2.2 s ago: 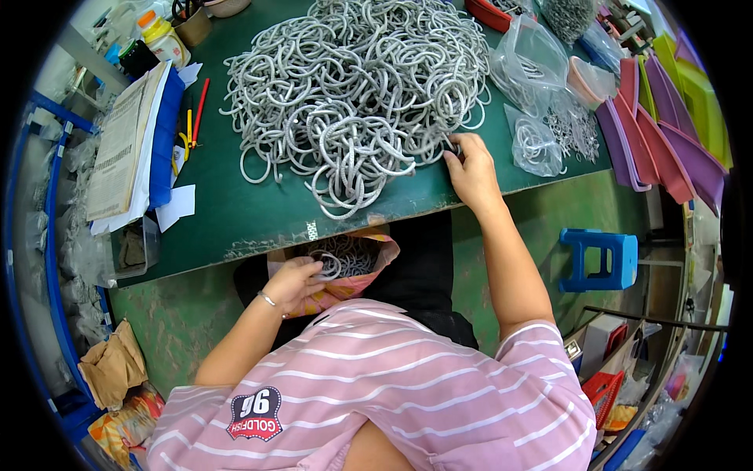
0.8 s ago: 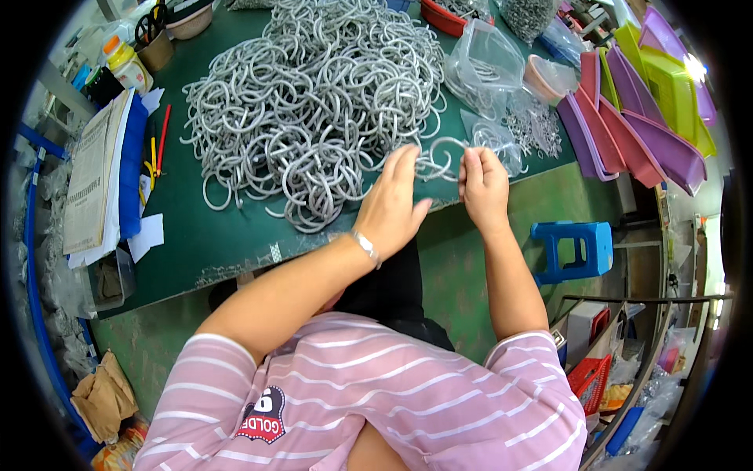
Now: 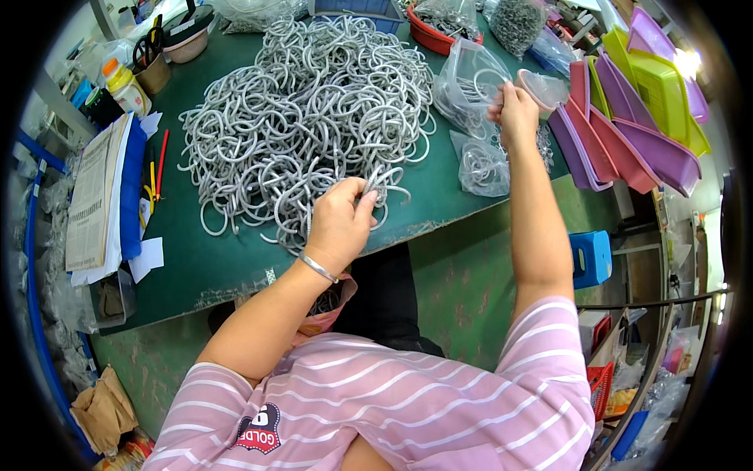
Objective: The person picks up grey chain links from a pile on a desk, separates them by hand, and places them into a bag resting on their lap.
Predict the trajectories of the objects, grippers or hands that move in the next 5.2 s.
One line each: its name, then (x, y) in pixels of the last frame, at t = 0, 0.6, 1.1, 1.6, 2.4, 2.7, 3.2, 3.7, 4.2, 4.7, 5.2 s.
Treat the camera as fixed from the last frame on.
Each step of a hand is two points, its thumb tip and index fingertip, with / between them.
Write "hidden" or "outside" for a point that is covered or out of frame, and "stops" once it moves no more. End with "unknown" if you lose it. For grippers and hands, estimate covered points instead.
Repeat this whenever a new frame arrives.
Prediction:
pink and orange woven bag: (327, 306) (327, 306) (327, 306) (327, 306) (327, 306) (327, 306) (295, 312) stops
few hooked grey links: (384, 188) (402, 227) (390, 166) (362, 202) (280, 172) (253, 323) hidden hidden hidden hidden hidden
grey open ring link: hidden hidden (419, 198) (392, 224) (385, 198) (396, 217) hidden hidden hidden hidden hidden
left hand: (371, 195)/(370, 197) (395, 222)/(391, 213) (386, 171)/(379, 171) (357, 200)/(354, 196) (292, 180)/(297, 151) (252, 305)/(258, 293) (286, 327)/(280, 308) (305, 353)/(308, 350) (306, 336)/(304, 334) (307, 350)/(304, 348) (300, 323)/(295, 321)
right hand: (503, 84)/(491, 92) (372, 217)/(374, 202) (421, 191)/(426, 185) (407, 211)/(401, 206) (375, 217)/(373, 206) (395, 234)/(392, 226) (300, 311)/(296, 298) (347, 329)/(343, 328) (304, 323)/(312, 314) (307, 280)/(307, 287) (328, 254)/(302, 241)

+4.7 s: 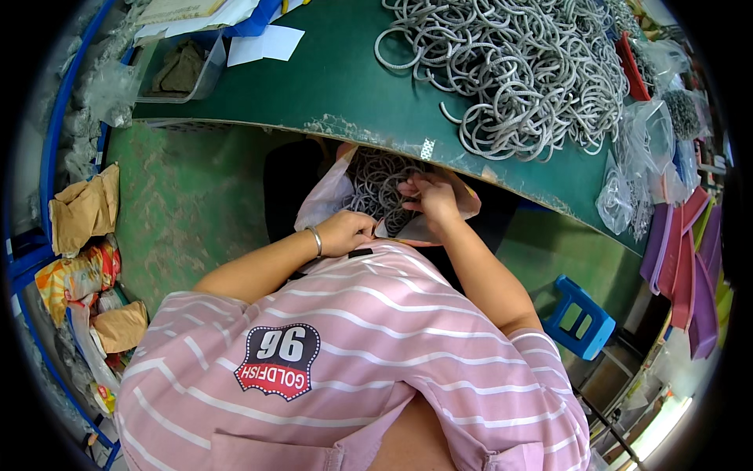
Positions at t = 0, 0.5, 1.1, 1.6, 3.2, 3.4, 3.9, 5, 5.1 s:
pink and orange woven bag: (382, 198) (413, 199) (429, 205) stops
tangled clump of grey links: (506, 122) (506, 122) (513, 109) (543, 89) (504, 127) (507, 135) (516, 128) (500, 127) (503, 123)
left hand: (365, 241)/(363, 237) (413, 215)/(408, 209) (507, 133)/(497, 91) (549, 92)/(535, 67) (484, 163)/(483, 155) (482, 164)/(473, 153) (498, 124)/(485, 123) (475, 85)/(466, 97) (485, 87)/(472, 95)
right hand: (413, 175)/(405, 181) (512, 172)/(512, 143) (553, 113)/(561, 84) (580, 95)/(596, 74) (553, 151)/(537, 148) (558, 162)/(541, 158) (583, 150)/(573, 144) (555, 138)/(561, 137) (571, 136)/(575, 135)

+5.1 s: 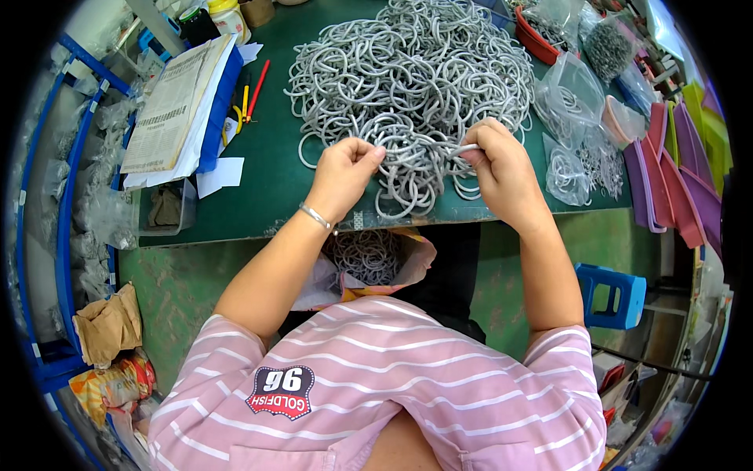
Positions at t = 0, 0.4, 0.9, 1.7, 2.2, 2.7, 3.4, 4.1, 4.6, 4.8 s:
tangled clump of grey links: (412, 171) (416, 177) (420, 181) (414, 180) (417, 174) (416, 175) (419, 183) (426, 180) stops
left hand: (381, 151)/(377, 161) (384, 156)/(381, 161) (401, 157)/(401, 146) (381, 177)/(377, 171) (391, 156)/(387, 156) (384, 158)/(385, 158) (374, 175)/(377, 177) (378, 169)/(378, 153) (424, 242)/(418, 213) (421, 232)/(419, 212)
right hand: (465, 154)/(468, 150) (465, 181)/(466, 179) (446, 191)/(447, 177) (411, 251)/(411, 235) (425, 230)/(425, 217) (435, 233)/(433, 227) (450, 204)/(448, 211) (463, 205)/(459, 208) (458, 204)/(454, 207) (451, 203)/(450, 205)

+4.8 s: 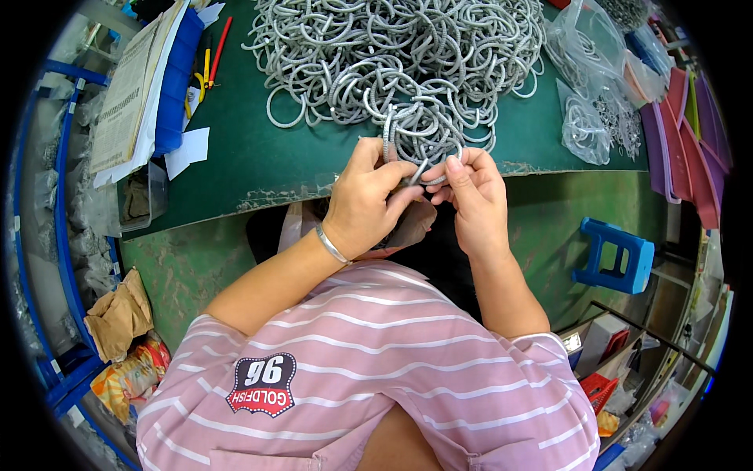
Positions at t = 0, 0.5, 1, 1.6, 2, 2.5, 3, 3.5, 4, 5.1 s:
tangled clump of grey links: (421, 134) (417, 116) (398, 141) (402, 129) (408, 126) (403, 136) (391, 123) (408, 119) (410, 125) (395, 140)
left hand: (416, 193)/(412, 170) (376, 135)/(364, 101) (351, 134)/(333, 112) (382, 132)/(366, 144) (362, 139)/(358, 140) (370, 137)/(360, 129) (340, 121)/(347, 129) (355, 114)/(358, 134) (366, 140)/(361, 141) (358, 182)/(346, 178)
right hand: (451, 157)/(451, 160) (461, 169)/(460, 165) (407, 205)/(412, 193) (448, 177)/(446, 166) (470, 170)/(468, 173) (453, 164)/(453, 164) (419, 204)/(420, 197) (447, 134)/(461, 141) (496, 133)/(487, 133) (432, 163)/(450, 148)

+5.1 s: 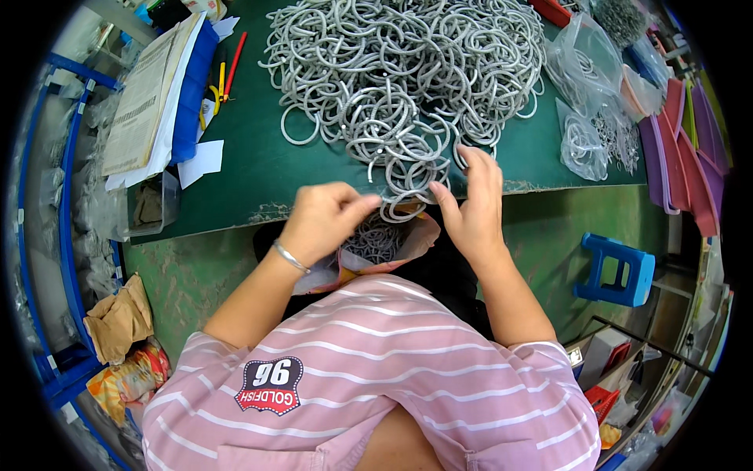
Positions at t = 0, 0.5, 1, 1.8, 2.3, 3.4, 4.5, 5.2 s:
tangled clump of grey links: (402, 159) (414, 135) (417, 138) (377, 195) (377, 128) (376, 117) (364, 91) (359, 125)
left hand: (367, 198)/(355, 194) (409, 166)/(389, 177) (398, 193)/(379, 161) (326, 234)/(326, 231) (367, 201)/(365, 171) (359, 134)/(333, 118) (326, 73)/(328, 93) (320, 112)/(326, 99)
right hand: (437, 181)/(454, 167) (464, 154)/(452, 146) (456, 174)/(454, 158) (401, 244)/(396, 235) (435, 146)/(433, 143) (391, 151)/(394, 130) (401, 113)/(400, 114) (389, 129)/(379, 115)

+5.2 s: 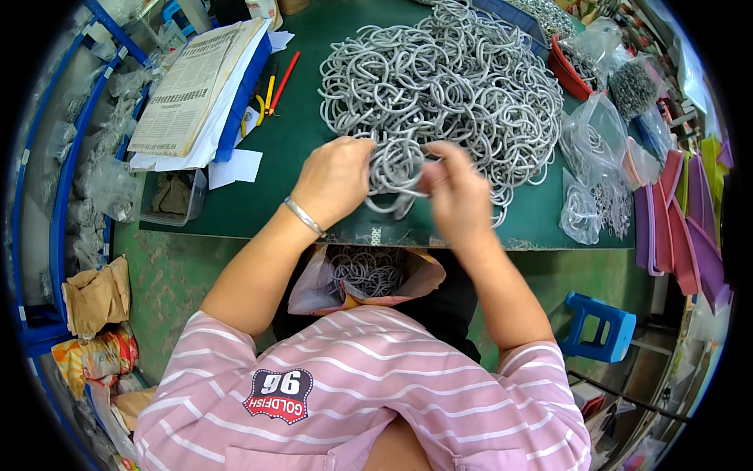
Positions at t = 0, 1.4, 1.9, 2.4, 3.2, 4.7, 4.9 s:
grey open ring link: (341, 156) (341, 156) (341, 156) (341, 156) (325, 182) hidden hidden
small bunch of grey links: hidden (428, 222) (447, 192) (407, 239) (378, 236) (412, 228) (408, 224)
left hand: (366, 152)/(373, 142) (388, 226)/(385, 213) (388, 196)/(380, 207) (364, 193)/(364, 203) (314, 169)/(318, 162) (377, 219)/(377, 196) (386, 189)/(383, 174)
right hand: (425, 181)/(420, 167) (420, 219)/(429, 214) (459, 191)/(473, 169) (415, 223)/(420, 194) (383, 238)/(388, 225) (424, 236)/(427, 206) (422, 222)/(420, 201)

